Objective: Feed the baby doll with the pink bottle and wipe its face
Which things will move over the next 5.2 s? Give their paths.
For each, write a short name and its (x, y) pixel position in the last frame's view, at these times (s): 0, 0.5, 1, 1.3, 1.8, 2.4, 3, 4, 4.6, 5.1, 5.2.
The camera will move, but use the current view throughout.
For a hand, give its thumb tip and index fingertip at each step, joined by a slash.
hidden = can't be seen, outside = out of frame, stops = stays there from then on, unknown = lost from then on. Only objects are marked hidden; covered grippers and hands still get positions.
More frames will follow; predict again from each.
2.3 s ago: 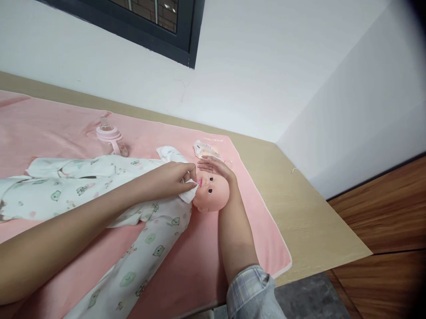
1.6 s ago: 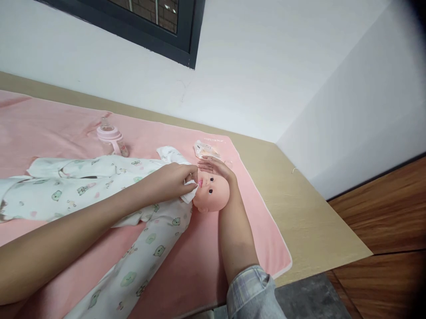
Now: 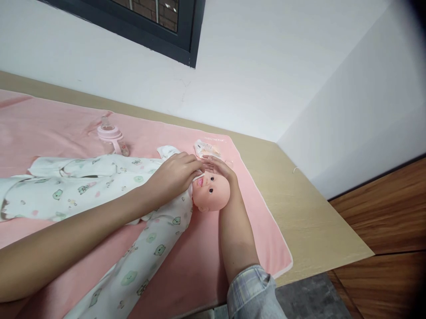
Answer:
white tissue: (198, 174) (199, 179) (199, 181) (199, 184) (184, 166) (174, 155) (173, 161) (170, 151) (205, 139) (207, 148) (207, 148)
left hand: (198, 169)/(201, 175) (196, 174)/(202, 178) (198, 176)/(203, 181) (200, 177)/(204, 184) (191, 167)/(192, 159) (175, 154)/(177, 150) (175, 146)/(175, 149) (170, 146)/(170, 138) (101, 101)/(102, 101) (103, 130)/(92, 111) (106, 137)/(98, 113)
right hand: (207, 159)/(203, 157) (207, 159)/(203, 157) (207, 159)/(203, 158) (207, 159)/(203, 157) (220, 147)/(214, 145) (186, 156)/(171, 150) (186, 156)/(178, 158) (179, 150)/(169, 153) (212, 145)/(209, 137) (227, 145)/(224, 140) (233, 148)/(231, 144)

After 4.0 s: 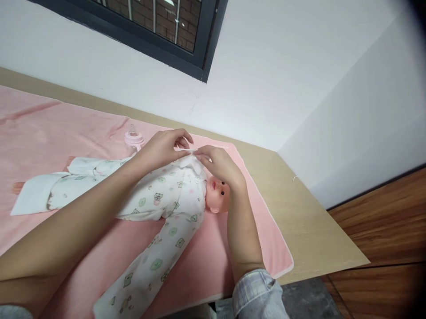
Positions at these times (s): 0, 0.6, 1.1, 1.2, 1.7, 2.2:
white tissue: (191, 157) (215, 147) (216, 155) stops
pink baby bottle: (134, 140) (134, 140) (134, 140) (134, 140) (135, 142) (162, 128)
clear bottle cap: (235, 169) (235, 169) (235, 169) (235, 169) (235, 170) (245, 148)
left hand: (192, 153)/(191, 146) (142, 114)/(140, 113) (132, 136)/(122, 119) (134, 141)/(127, 120) (142, 145)/(135, 137) (168, 133)/(159, 107)
right hand: (199, 157)/(190, 159) (221, 152)/(219, 144) (234, 153)/(232, 148) (240, 155)/(238, 152) (232, 172)/(240, 165) (240, 148)/(250, 142)

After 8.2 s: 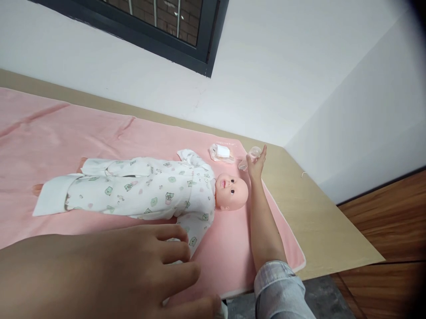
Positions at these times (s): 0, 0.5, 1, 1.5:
pink baby bottle: (254, 155) (254, 156) (256, 149) (216, 141)
right hand: (249, 156)/(267, 146) (248, 158)/(268, 152) (252, 147)/(269, 143) (211, 146)/(228, 123)

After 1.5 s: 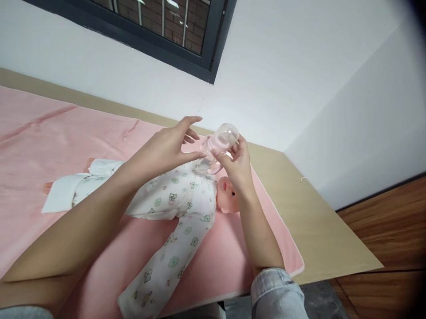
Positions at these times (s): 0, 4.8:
pink baby bottle: (219, 145) (144, 145)
baby doll in white pajamas: (173, 192) (179, 199)
left hand: (208, 156)/(205, 121) (249, 164)/(243, 184)

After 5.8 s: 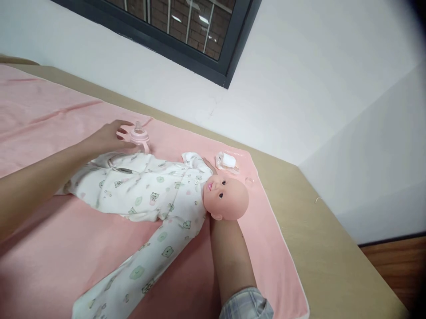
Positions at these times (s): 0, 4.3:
pink baby bottle: (139, 139) (188, 175)
left hand: (139, 142)/(128, 124) (177, 177)/(190, 175)

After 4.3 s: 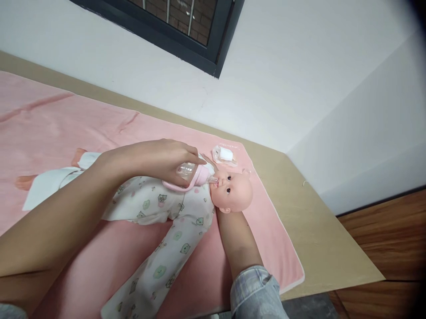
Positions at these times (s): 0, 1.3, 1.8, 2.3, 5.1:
pink baby bottle: (194, 175) (194, 175) (195, 175) (173, 140) (145, 137)
baby doll in white pajamas: hidden hidden hidden (167, 190) (178, 197)
left hand: (185, 178)/(197, 175) (186, 178)/(195, 176) (185, 178)/(200, 175) (166, 146)/(183, 133) (244, 182)/(240, 186)

